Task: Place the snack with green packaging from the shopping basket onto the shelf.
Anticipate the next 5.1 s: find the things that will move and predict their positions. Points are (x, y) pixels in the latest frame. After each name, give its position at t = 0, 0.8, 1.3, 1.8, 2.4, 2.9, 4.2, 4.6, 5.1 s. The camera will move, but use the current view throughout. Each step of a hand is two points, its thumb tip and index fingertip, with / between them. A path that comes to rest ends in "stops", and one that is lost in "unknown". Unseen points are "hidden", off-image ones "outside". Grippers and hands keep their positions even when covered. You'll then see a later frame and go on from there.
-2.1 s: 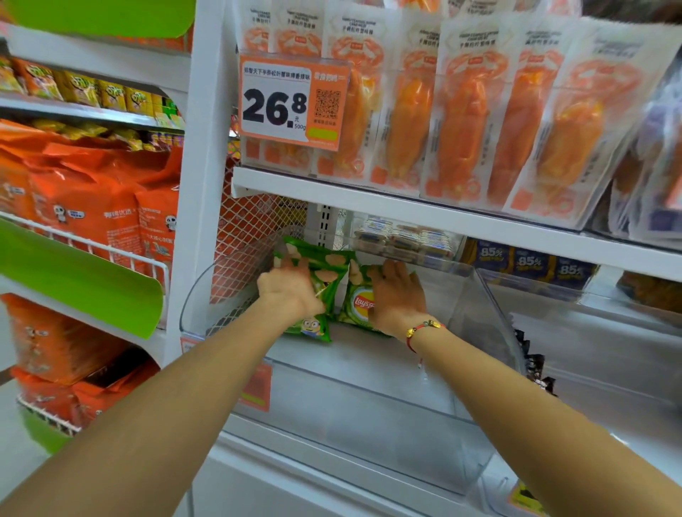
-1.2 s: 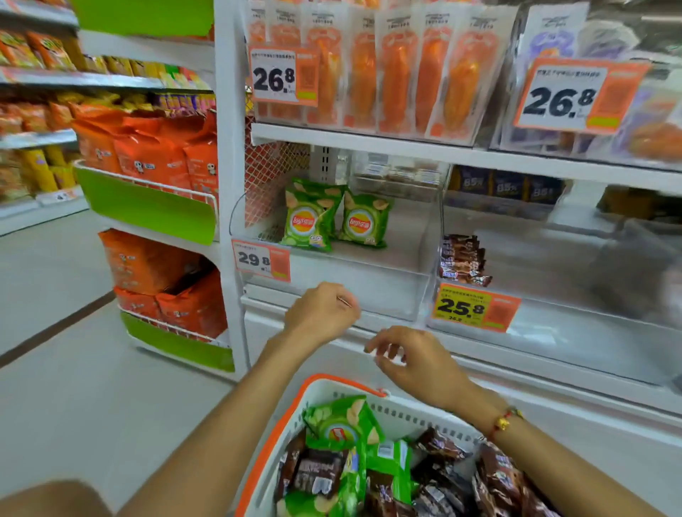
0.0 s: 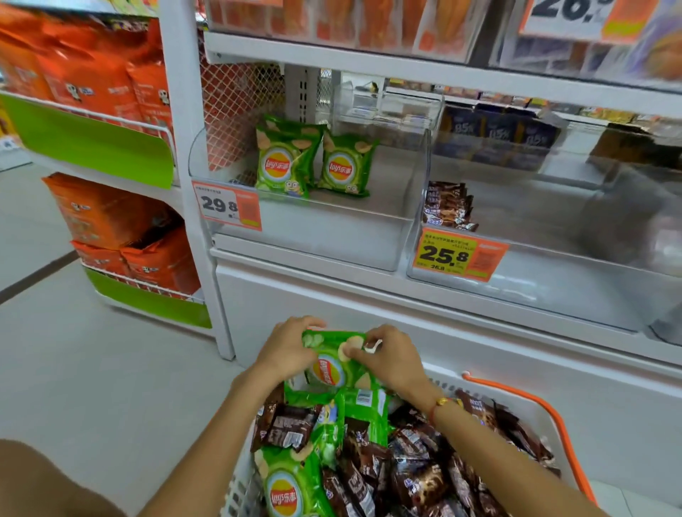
green Lay's chip bag: (332, 366) (306, 164) (284, 169) (273, 183) (280, 176) (272, 167) stops
green Lay's chip bag: (326, 424) (326, 424) (326, 424) (326, 424) (326, 424) (326, 424) (326, 248) (275, 133) (261, 179)
left hand: (313, 357)/(328, 323) (282, 158)/(273, 139) (267, 155)/(268, 108) (266, 182)/(270, 134) (279, 168)/(284, 131) (330, 358)/(332, 343) (307, 249)/(278, 238) (277, 113)/(226, 66) (247, 174)/(243, 138)
right hand: (344, 346)/(364, 352) (315, 156)/(332, 141) (283, 163)/(300, 158) (267, 180)/(287, 170) (309, 188)/(314, 161) (366, 377)/(358, 372) (345, 295)/(362, 260) (295, 138)/(307, 128) (273, 182)/(290, 185)

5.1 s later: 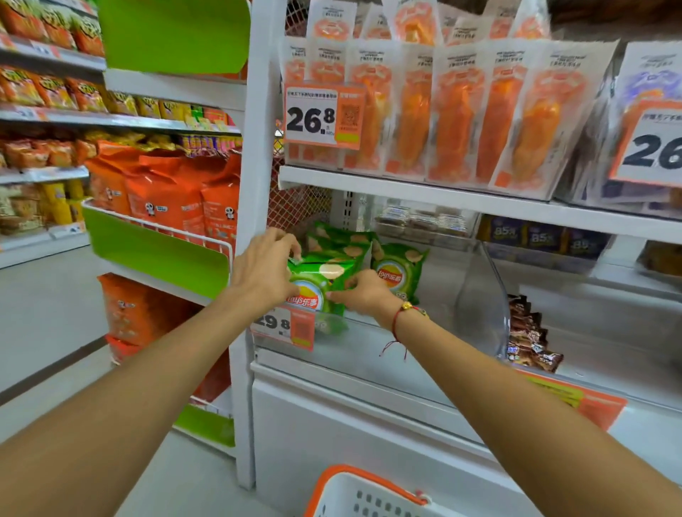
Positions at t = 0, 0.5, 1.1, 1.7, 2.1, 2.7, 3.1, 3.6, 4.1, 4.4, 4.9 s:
green Lay's chip bag: outside outside outside outside outside (360, 268) (289, 264) (299, 281) (303, 300) (313, 297) (293, 297)
left hand: (302, 287)/(302, 252) (300, 277)/(310, 253) outside outside outside/(414, 484) (333, 272)/(333, 226) (282, 275)/(277, 224) (293, 281)/(308, 252) (299, 278)/(314, 269) (296, 280)/(312, 263) (415, 412)/(422, 399)
right hand: (325, 294)/(345, 300) (352, 306)/(360, 289) outside outside outside (413, 260)/(391, 260) (314, 270)/(322, 266) (315, 285)/(320, 249) (308, 299)/(332, 280) (318, 296)/(331, 281) (474, 458)/(464, 445)

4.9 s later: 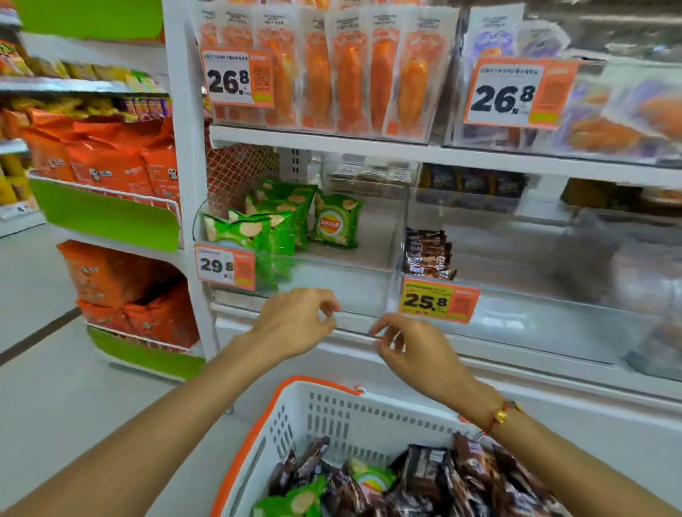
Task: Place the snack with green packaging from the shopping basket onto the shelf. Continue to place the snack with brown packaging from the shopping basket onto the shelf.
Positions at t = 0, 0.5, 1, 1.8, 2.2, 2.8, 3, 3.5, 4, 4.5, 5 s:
brown cookie packet: hidden (429, 474) (445, 475) (456, 368) (497, 297) (432, 266) (430, 267) (424, 265) (433, 268) stops
left hand: (334, 318)/(342, 310) (406, 485)/(405, 470) (420, 492)/(429, 455) (446, 359)/(448, 380) (432, 282)/(431, 274) (404, 254)/(407, 229) (405, 254)/(408, 228) (406, 253)/(410, 227) (398, 274)/(405, 255) (397, 460)/(407, 447) outside/(416, 504)
right hand: (375, 343)/(369, 336) (442, 475)/(441, 450) (453, 452)/(458, 462) (477, 333)/(473, 340) (490, 291)/(487, 286) (427, 278)/(423, 267) (426, 280)/(421, 267) (414, 277)/(416, 266) (454, 269)/(446, 267) (452, 478)/(442, 466) outside/(431, 506)

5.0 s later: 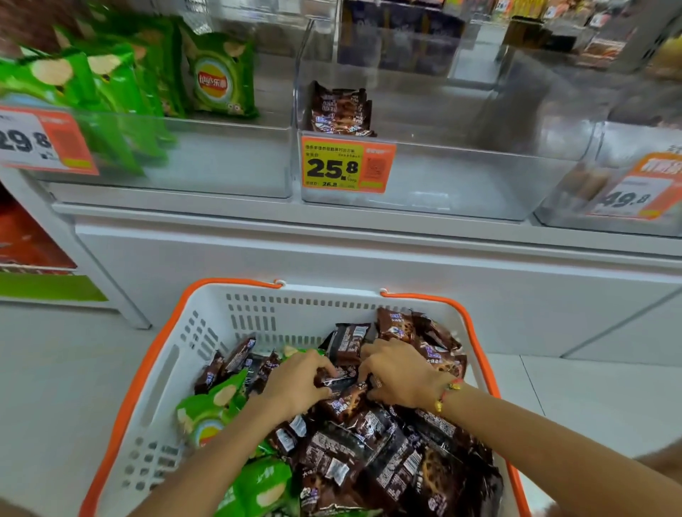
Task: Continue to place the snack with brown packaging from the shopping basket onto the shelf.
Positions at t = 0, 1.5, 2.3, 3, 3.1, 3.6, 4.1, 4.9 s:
brown cookie packet: (341, 378) (375, 297) (367, 126) (350, 133) (349, 131) stops
brown cookie packet: hidden hidden hidden hidden hidden (349, 343) (349, 343) (355, 239)
left hand: (334, 389)/(340, 372) (364, 280)/(367, 269) (371, 119)/(367, 109) (338, 130)/(336, 125) (349, 113)/(348, 110) (333, 280)/(337, 280) (335, 395)/(333, 371) (329, 211)/(330, 226)
right hand: (363, 386)/(353, 370) (384, 265)/(389, 292) (388, 106)/(389, 116) (364, 129)/(366, 135) (375, 116)/(373, 120) (371, 294)/(369, 300) (373, 368)/(355, 341) (347, 249)/(351, 256)

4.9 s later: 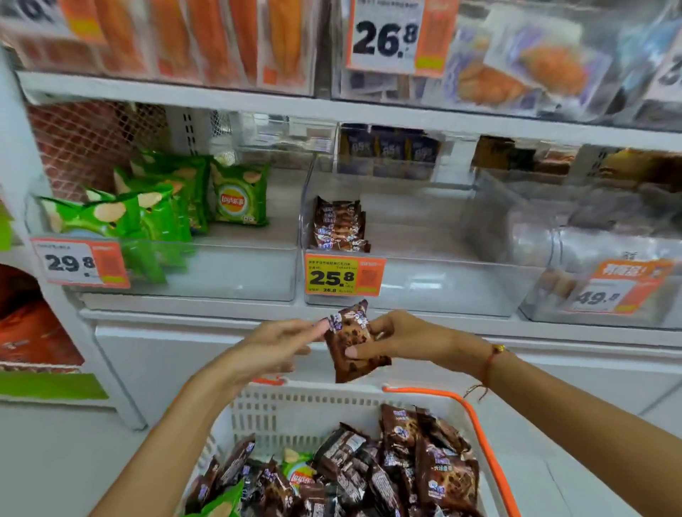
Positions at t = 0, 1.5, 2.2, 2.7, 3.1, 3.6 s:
brown cookie packet: (353, 341) (344, 246) stops
brown cookie packet: (341, 450) (341, 450) (341, 450) (342, 447) (337, 441) (354, 355)
left hand: (328, 319)/(330, 329) (332, 248)/(336, 242) (336, 270)/(337, 270) (342, 466)/(334, 432) (331, 451)/(330, 436) (344, 350)/(351, 343)
right hand: (346, 351)/(350, 356) (351, 248)/(355, 247) (381, 306)/(372, 308) (364, 451)/(350, 420) (346, 440)/(343, 429) (367, 339)/(361, 339)

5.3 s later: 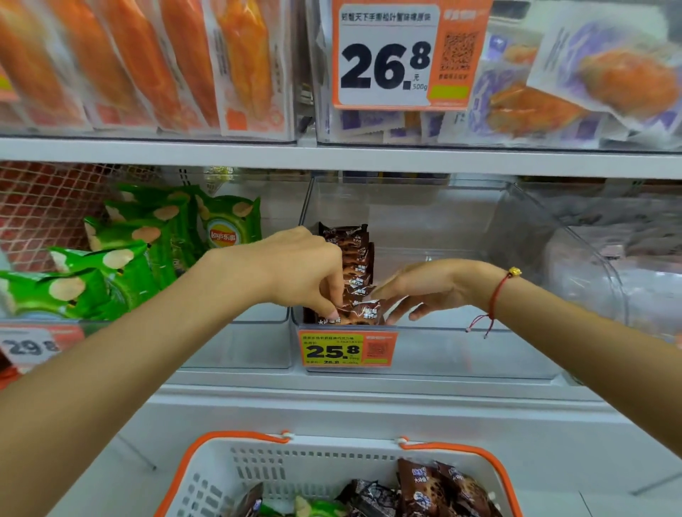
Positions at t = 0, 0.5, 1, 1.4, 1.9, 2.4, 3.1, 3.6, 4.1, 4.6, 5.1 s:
brown cookie packet: hidden hidden hidden hidden (369, 510) (369, 510) outside (358, 456) (372, 407) (405, 282) (394, 243)
left hand: (345, 316)/(344, 306) (349, 317)/(345, 306) (332, 313)/(332, 310) (322, 325)/(343, 295) (336, 315)/(334, 300) (349, 434)/(356, 428) outside/(363, 516) (359, 476)/(361, 468) (362, 456)/(354, 411) (312, 265)/(301, 238) (296, 256)/(298, 244)
right hand: (366, 298)/(364, 314) (367, 313)/(348, 301) (361, 321)/(353, 313) (365, 315)/(358, 297) (377, 310)/(365, 289) (385, 462)/(373, 466) outside/(380, 511) (386, 431)/(377, 453) (378, 426)/(388, 391) (405, 292)/(414, 268) (388, 240)/(392, 230)

